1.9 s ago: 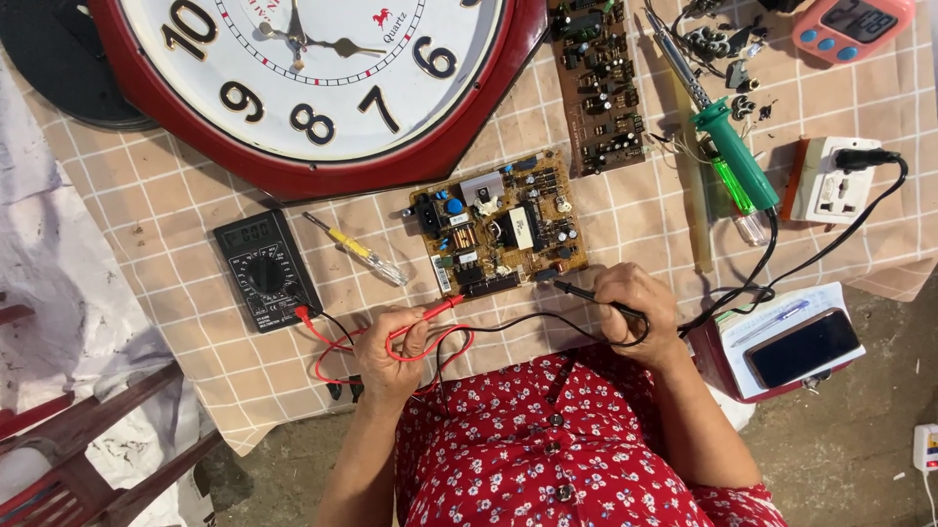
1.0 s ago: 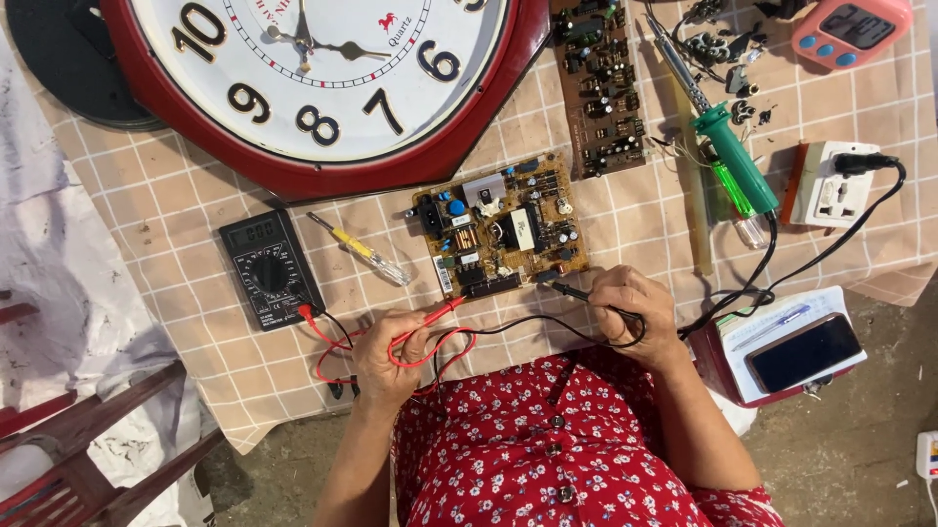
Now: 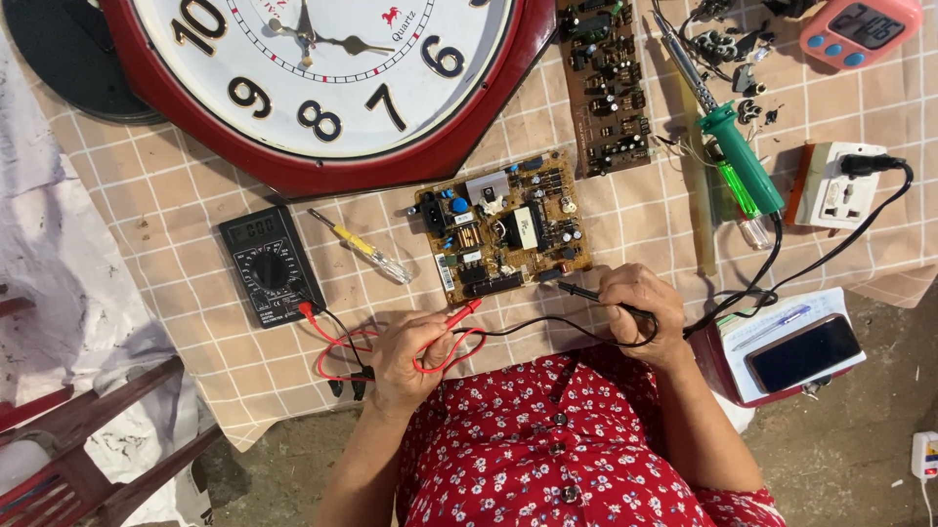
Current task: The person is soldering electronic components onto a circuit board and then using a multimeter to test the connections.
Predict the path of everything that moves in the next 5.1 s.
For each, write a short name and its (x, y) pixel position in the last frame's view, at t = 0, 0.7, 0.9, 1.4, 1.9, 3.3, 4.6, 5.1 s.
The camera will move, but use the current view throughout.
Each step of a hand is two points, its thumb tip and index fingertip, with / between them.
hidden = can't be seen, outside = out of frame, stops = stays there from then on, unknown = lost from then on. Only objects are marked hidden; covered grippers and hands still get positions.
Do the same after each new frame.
red multimeter probe: (456, 318) (464, 314) (464, 313) (465, 311) (465, 311) (467, 316) (452, 324) (404, 337)
black multimeter probe: (583, 293) (600, 280) (599, 278) (605, 279) (614, 279) (609, 275) (605, 274) (621, 283)
left hand: (450, 332)/(446, 327) (455, 327)/(452, 324) (455, 327)/(452, 323) (454, 326)/(451, 323) (454, 325)/(451, 322) (456, 322)/(451, 318) (439, 336)/(438, 322) (386, 353)/(388, 349)
right hand: (612, 304)/(599, 302) (625, 294)/(616, 292) (625, 294)/(618, 291) (628, 294)/(623, 292) (645, 293)/(633, 291) (621, 289)/(613, 284) (627, 289)/(614, 286) (651, 302)/(632, 305)

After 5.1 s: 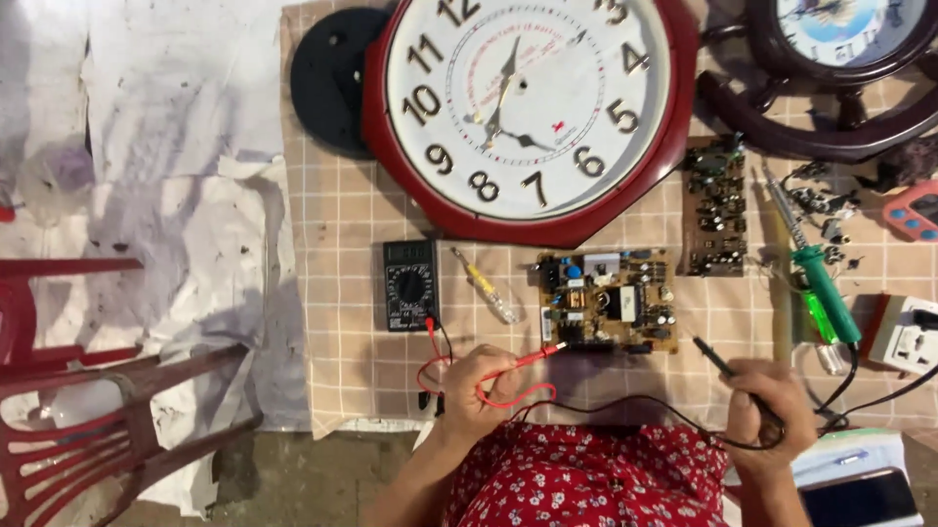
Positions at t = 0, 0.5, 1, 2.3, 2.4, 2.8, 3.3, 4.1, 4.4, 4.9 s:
red multimeter probe: (531, 359) (544, 306) (561, 286) (571, 281) (572, 282) (554, 350) (328, 312) (383, 272) (385, 271) (380, 279)
black multimeter probe: (717, 362) (700, 301) (704, 286) (715, 290) (716, 289) (593, 346) (315, 321) hidden hidden hidden
left hand: (514, 368)/(514, 365) (532, 315)/(531, 312) (546, 297)/(547, 297) (557, 295)/(553, 287) (556, 298)/(557, 289) (576, 370)/(565, 324) (341, 319)/(348, 314) (405, 288)/(401, 279) (411, 290)/(401, 283) (405, 288)/(395, 288)
right hand: (743, 383)/(724, 382) (740, 295)/(727, 314) (741, 286)/(720, 291) (735, 292)/(717, 297) (737, 293)/(717, 297) (602, 359)/(591, 356) (454, 371)/(418, 369) (444, 279)/(416, 258) (429, 267)/(395, 252) (450, 273)/(408, 252)

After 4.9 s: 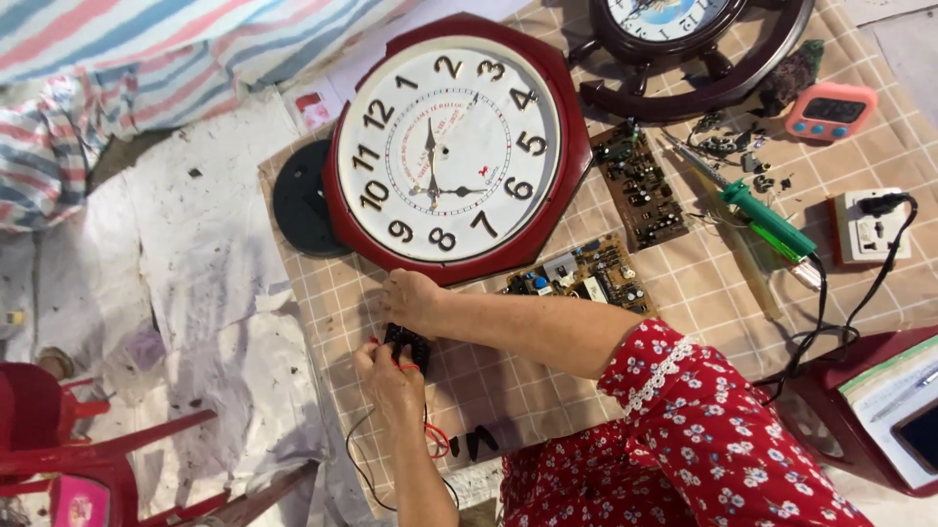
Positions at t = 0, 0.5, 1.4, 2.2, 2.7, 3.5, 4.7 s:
red multimeter probe: (381, 348) (383, 349) (374, 328) stops
long brown circuit board: (638, 186) (638, 186) (638, 186) (630, 184) (658, 211) (572, 249) (572, 237)
left hand: (405, 349)/(396, 353) (405, 347)/(394, 345) (390, 359)/(366, 321) (514, 406)/(498, 366) outside/(580, 475) (573, 231)/(571, 230) (525, 252)/(518, 236)
right hand: (433, 323)/(393, 317) (437, 347)/(388, 314) (622, 274)/(601, 230) (626, 256)/(643, 199) (677, 259)/(689, 217) (627, 263)/(614, 238) (632, 213)/(621, 188)

